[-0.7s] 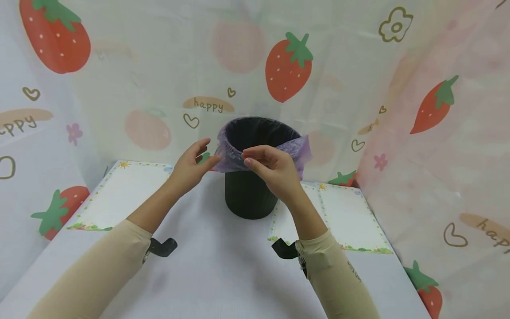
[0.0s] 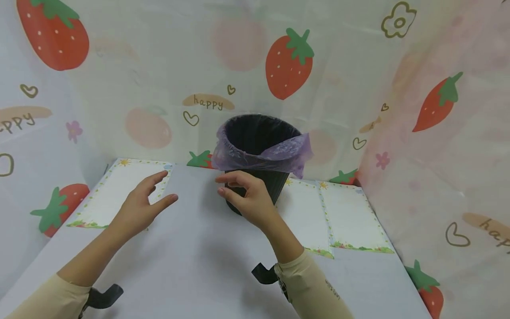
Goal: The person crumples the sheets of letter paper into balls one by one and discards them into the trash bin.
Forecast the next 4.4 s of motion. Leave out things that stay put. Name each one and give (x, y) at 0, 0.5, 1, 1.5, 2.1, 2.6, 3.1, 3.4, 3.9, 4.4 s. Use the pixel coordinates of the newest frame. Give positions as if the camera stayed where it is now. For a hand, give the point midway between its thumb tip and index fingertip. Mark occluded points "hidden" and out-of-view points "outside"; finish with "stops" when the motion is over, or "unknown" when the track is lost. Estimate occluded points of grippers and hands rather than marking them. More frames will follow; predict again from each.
white letter paper with decorated border: (120, 191) (120, 191) (120, 191) (129, 194) (139, 203) (151, 214) (161, 223) (165, 224) (165, 225) (162, 221)
left hand: (175, 183) (137, 194) (117, 201) (113, 211) (120, 220) (130, 230) (140, 239) (144, 243) (133, 242) (133, 242)
right hand: (218, 185) (201, 198) (187, 205) (183, 209) (186, 202) (186, 197) (194, 196) (196, 198) (196, 199) (194, 193)

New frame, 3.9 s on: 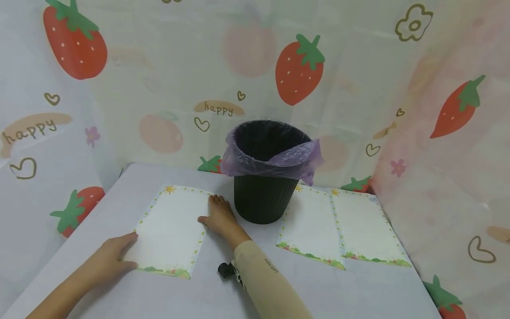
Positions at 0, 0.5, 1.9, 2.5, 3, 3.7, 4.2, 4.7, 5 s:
white letter paper with decorated border: (174, 229) (170, 225) (169, 219) (166, 206) (187, 204) (240, 210) (255, 215) (265, 214) (264, 214)
left hand: (144, 244) (143, 244) (137, 233) (136, 221) (155, 216) (203, 217) (228, 218) (243, 215) (249, 217)
right hand: (206, 203) (204, 197) (203, 207) (206, 200) (227, 201) (269, 207) (278, 209) (282, 205) (278, 206)

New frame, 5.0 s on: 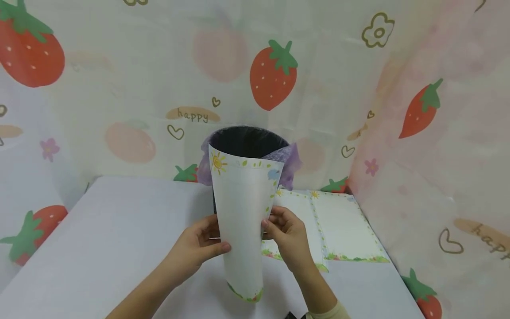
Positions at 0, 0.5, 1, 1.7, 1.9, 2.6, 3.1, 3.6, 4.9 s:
white letter paper with decorated border: (242, 223) (244, 216) (230, 214) (234, 227) (235, 228) (240, 235) (240, 243) (239, 253) (222, 247)
left hand: (229, 226) (223, 222) (225, 223) (220, 217) (223, 223) (234, 236) (234, 243) (230, 225) (215, 217)
right hand: (259, 213) (269, 206) (245, 222) (242, 231) (241, 234) (243, 233) (242, 228) (242, 238) (221, 243)

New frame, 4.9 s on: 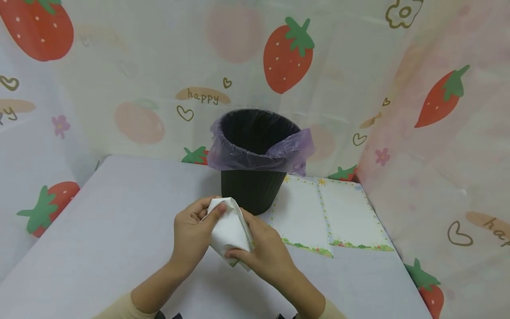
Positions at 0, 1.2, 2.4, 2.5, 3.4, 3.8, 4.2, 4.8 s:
white letter paper with decorated border: (231, 230) (237, 237) (245, 226) (244, 224) (242, 225) (247, 230) (236, 240) (244, 229)
left hand: (224, 201) (231, 211) (243, 215) (239, 210) (237, 207) (248, 221) (236, 212) (244, 217)
right hand: (230, 226) (245, 229) (252, 215) (253, 209) (246, 224) (251, 224) (246, 230) (250, 224)

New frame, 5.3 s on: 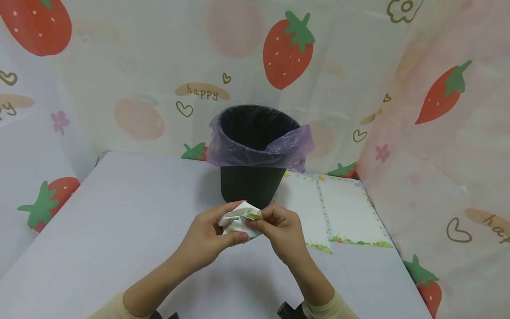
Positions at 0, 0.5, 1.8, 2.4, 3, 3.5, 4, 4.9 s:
white letter paper with decorated border: (241, 221) (237, 225) (238, 220) (245, 226) (243, 232) (244, 224) (240, 217) (243, 224)
left hand: (245, 216) (241, 218) (235, 213) (238, 216) (249, 226) (249, 220) (243, 213) (242, 214)

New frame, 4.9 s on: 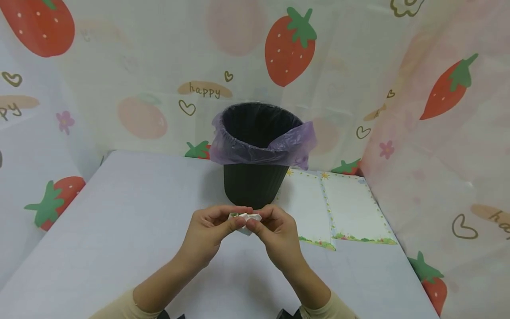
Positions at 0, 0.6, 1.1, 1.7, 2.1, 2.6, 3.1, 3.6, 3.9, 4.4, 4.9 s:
white letter paper with decorated border: (246, 222) (245, 212) (248, 212) (251, 207) (258, 202) (260, 202) (263, 200) (262, 201) (264, 200) (266, 198) (279, 164)
left hand: (245, 212) (242, 213) (243, 211) (239, 204) (226, 179) (223, 148) (225, 129) (230, 125) (232, 127) unknown
right hand: (247, 218) (246, 213) (248, 211) (254, 204) (260, 201) (261, 201) (264, 199) (264, 199) (265, 198) (269, 194) (282, 163)

